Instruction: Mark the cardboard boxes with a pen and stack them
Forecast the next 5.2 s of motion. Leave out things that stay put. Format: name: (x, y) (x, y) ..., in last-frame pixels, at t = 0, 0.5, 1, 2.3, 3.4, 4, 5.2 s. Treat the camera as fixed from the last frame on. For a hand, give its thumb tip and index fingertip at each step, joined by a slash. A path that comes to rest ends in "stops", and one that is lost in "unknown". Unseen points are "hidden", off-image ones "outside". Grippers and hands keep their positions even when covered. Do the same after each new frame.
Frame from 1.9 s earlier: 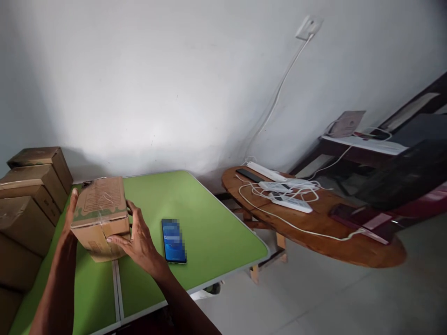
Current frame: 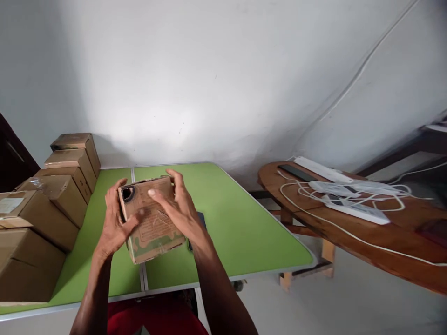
cardboard box with green print: (152, 220) (140, 206) (145, 211) (152, 220) (145, 209) (148, 212) hidden
black and white pen: hidden (167, 209) (208, 194) (190, 196) hidden (178, 241) (178, 241)
left hand: (146, 208)/(130, 181) (135, 197)/(119, 179) (139, 200)/(123, 177) (149, 208)/(134, 183) (142, 205)/(124, 177) (146, 203)/(128, 177) unknown
right hand: (148, 189)/(161, 175) (165, 232)/(166, 228) (187, 202)/(187, 209) (157, 190)/(156, 195) (172, 228)/(171, 231) (187, 234)/(196, 231) (155, 250)/(139, 218)

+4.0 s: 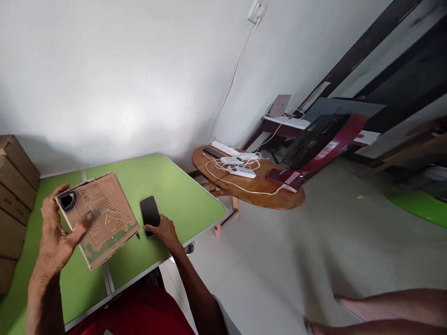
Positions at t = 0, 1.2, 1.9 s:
smartphone: (150, 215) hidden (160, 218)
right hand: (145, 227)/(153, 221) (96, 261)/(84, 230) (158, 216)/(160, 219)

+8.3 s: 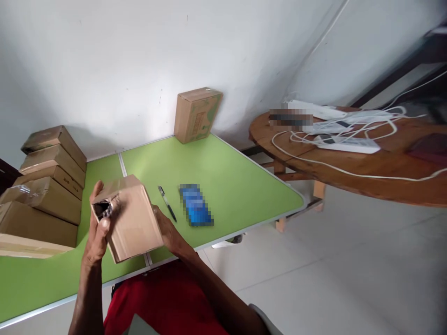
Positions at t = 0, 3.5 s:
small plain cardboard box: (129, 219) (134, 211)
black and white pen: (167, 203) (156, 193)
left hand: (107, 218)/(104, 185) (128, 203)/(115, 181)

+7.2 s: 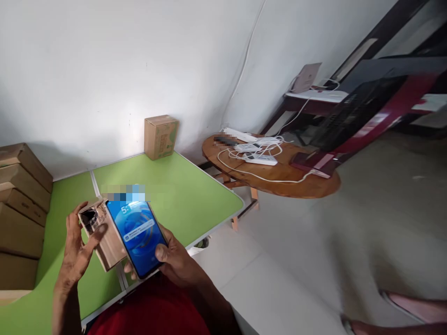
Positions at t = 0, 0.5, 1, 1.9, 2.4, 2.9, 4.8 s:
small plain cardboard box: (103, 233) (116, 229) (117, 231) (125, 175) (175, 153) (171, 142) (171, 150)
smartphone: (138, 234) (169, 220) stops
left hand: (102, 223)/(88, 204) (104, 221)/(88, 203) (96, 222)/(88, 205) (98, 200)/(94, 184) (167, 163)/(163, 159) (169, 156)/(161, 153) outside/(6, 309)
right hand: (157, 250)/(129, 230) (166, 216)/(171, 224) (171, 222)/(174, 223) (131, 189)/(145, 160) (176, 166)/(184, 152) (174, 155)/(177, 152) (33, 304)/(40, 254)

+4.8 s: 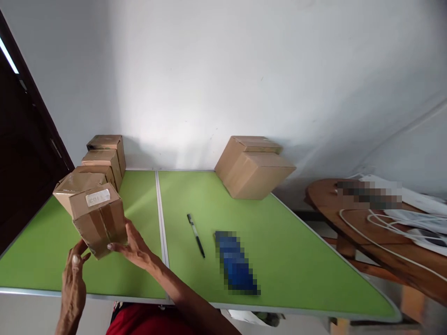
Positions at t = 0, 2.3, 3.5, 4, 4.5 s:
long cardboard box with white label: (100, 221) (197, 258) (246, 258) (189, 254) (197, 264)
black and white pen: (196, 235) (196, 235) (196, 235) (196, 218) (238, 226)
left hand: (73, 253)/(86, 240) (186, 239)/(156, 200) (183, 233)/(157, 192) (154, 226)/(146, 201) (167, 233)/(148, 200)

